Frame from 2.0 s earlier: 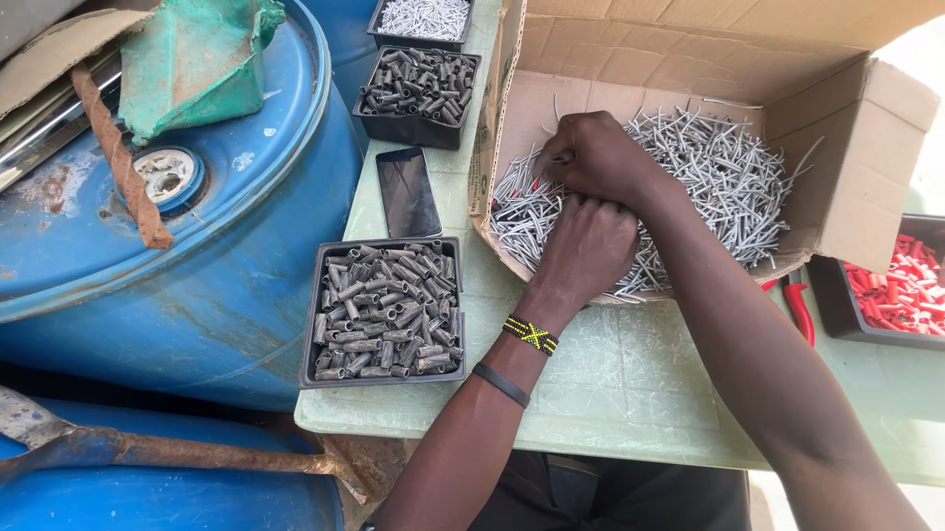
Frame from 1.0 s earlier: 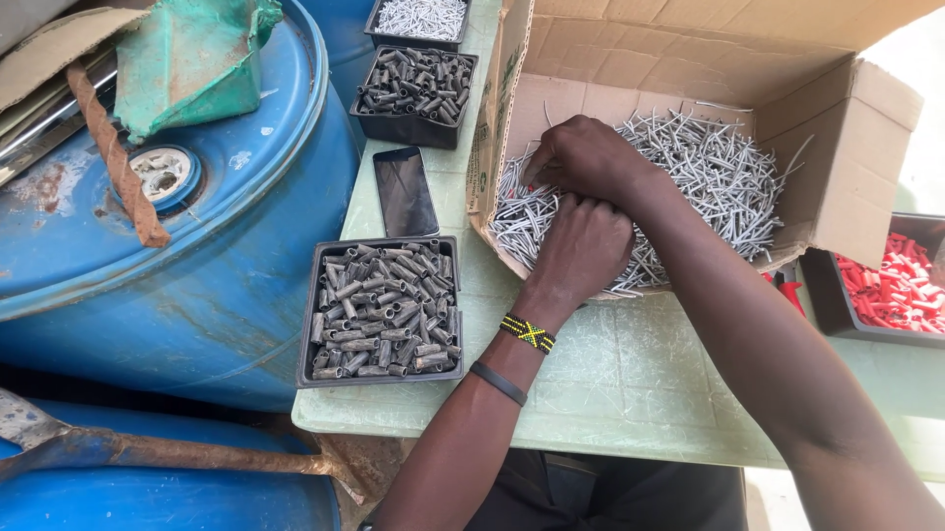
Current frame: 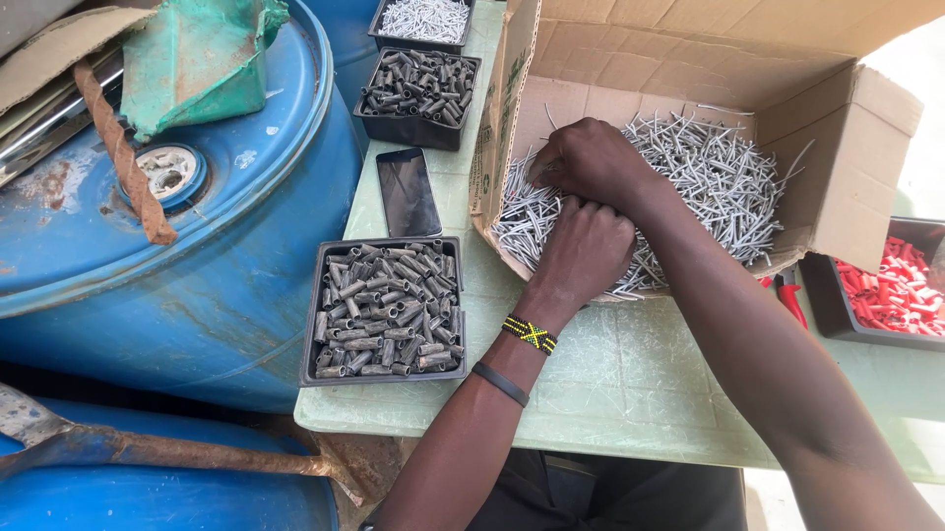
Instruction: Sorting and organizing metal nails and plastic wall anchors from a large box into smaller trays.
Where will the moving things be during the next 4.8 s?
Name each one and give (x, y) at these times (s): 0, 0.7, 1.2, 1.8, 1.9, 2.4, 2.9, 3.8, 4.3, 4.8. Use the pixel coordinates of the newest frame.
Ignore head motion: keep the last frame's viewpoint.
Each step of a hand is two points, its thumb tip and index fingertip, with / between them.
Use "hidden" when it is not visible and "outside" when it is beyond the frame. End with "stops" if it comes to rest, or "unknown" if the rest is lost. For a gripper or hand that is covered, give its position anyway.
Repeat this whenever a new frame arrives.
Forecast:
left hand: (631, 235)/(617, 243) (630, 236)/(619, 241) (626, 222)/(632, 207) (587, 191)/(603, 160) (587, 194)/(604, 160) (592, 205)/(598, 158) (592, 216)/(599, 181) (589, 216)/(588, 177) (588, 210)/(585, 180) (588, 206)/(583, 141)
right hand: (545, 183)/(533, 175) (544, 166)/(543, 151) (582, 142)/(586, 134) (608, 181)/(614, 172) (607, 188)/(613, 178) (662, 163)/(671, 149) outside (432, 325)/(404, 333) (350, 266)/(344, 263) (559, 219)/(543, 217)

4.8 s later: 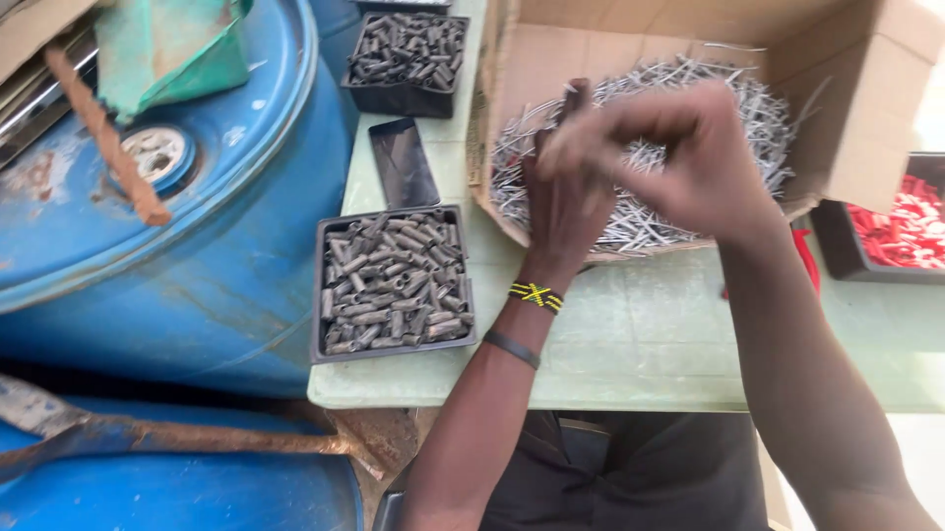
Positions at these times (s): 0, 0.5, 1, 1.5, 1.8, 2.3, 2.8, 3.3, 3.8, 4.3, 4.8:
red plastic wall anchor: hidden hidden hidden hidden hidden (586, 92) (586, 92) (579, 98) (597, 52) (623, 104) hidden
dark grey wall anchor: hidden hidden hidden hidden hidden (542, 79) (607, 36) (629, 45) (656, 56) (694, 112) hidden
left hand: (589, 157)/(582, 86) (597, 164)/(580, 104) (623, 175)/(623, 167) (623, 178)/(613, 192) (627, 168)/(638, 156) (634, 168)/(655, 141) (634, 168)/(650, 144) (634, 166)/(651, 143) (644, 149)/(646, 133) (640, 135)/(629, 140) (650, 141)/(643, 168)
right hand: (567, 158)/(550, 158) (605, 138)/(601, 113) (516, 171)/(510, 165) (512, 206)/(507, 184) (524, 142)/(527, 122) (595, 65)/(580, 50) (592, 65)/(582, 32) (575, 86)/(584, 82) (608, 51)/(604, 57) (656, 85)/(639, 82) (684, 84)/(674, 77)

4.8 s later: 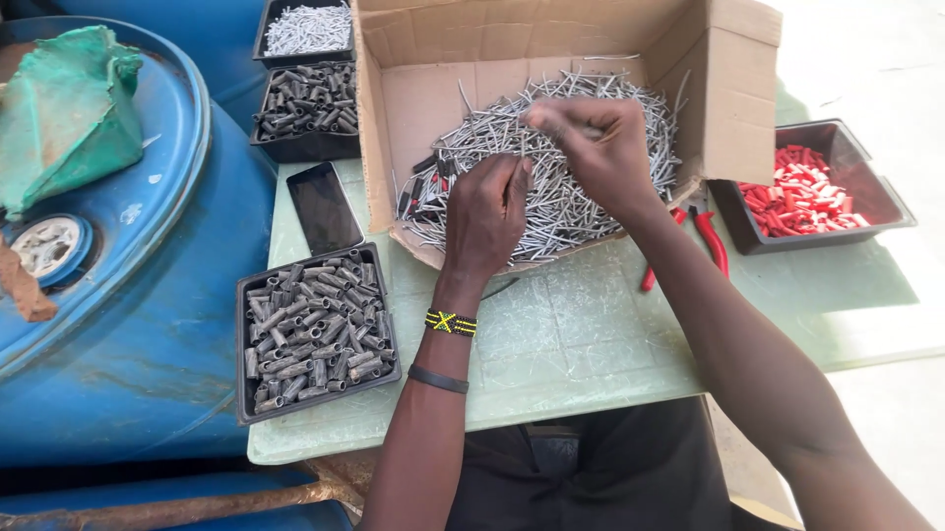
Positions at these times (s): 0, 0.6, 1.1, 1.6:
left hand: (525, 163)/(528, 186) (529, 172)/(525, 190) (531, 183)/(526, 196) (534, 180)/(525, 192)
right hand: (538, 108)/(531, 102) (813, 209)/(803, 200) (375, 362)/(354, 372) (252, 298)/(228, 268)

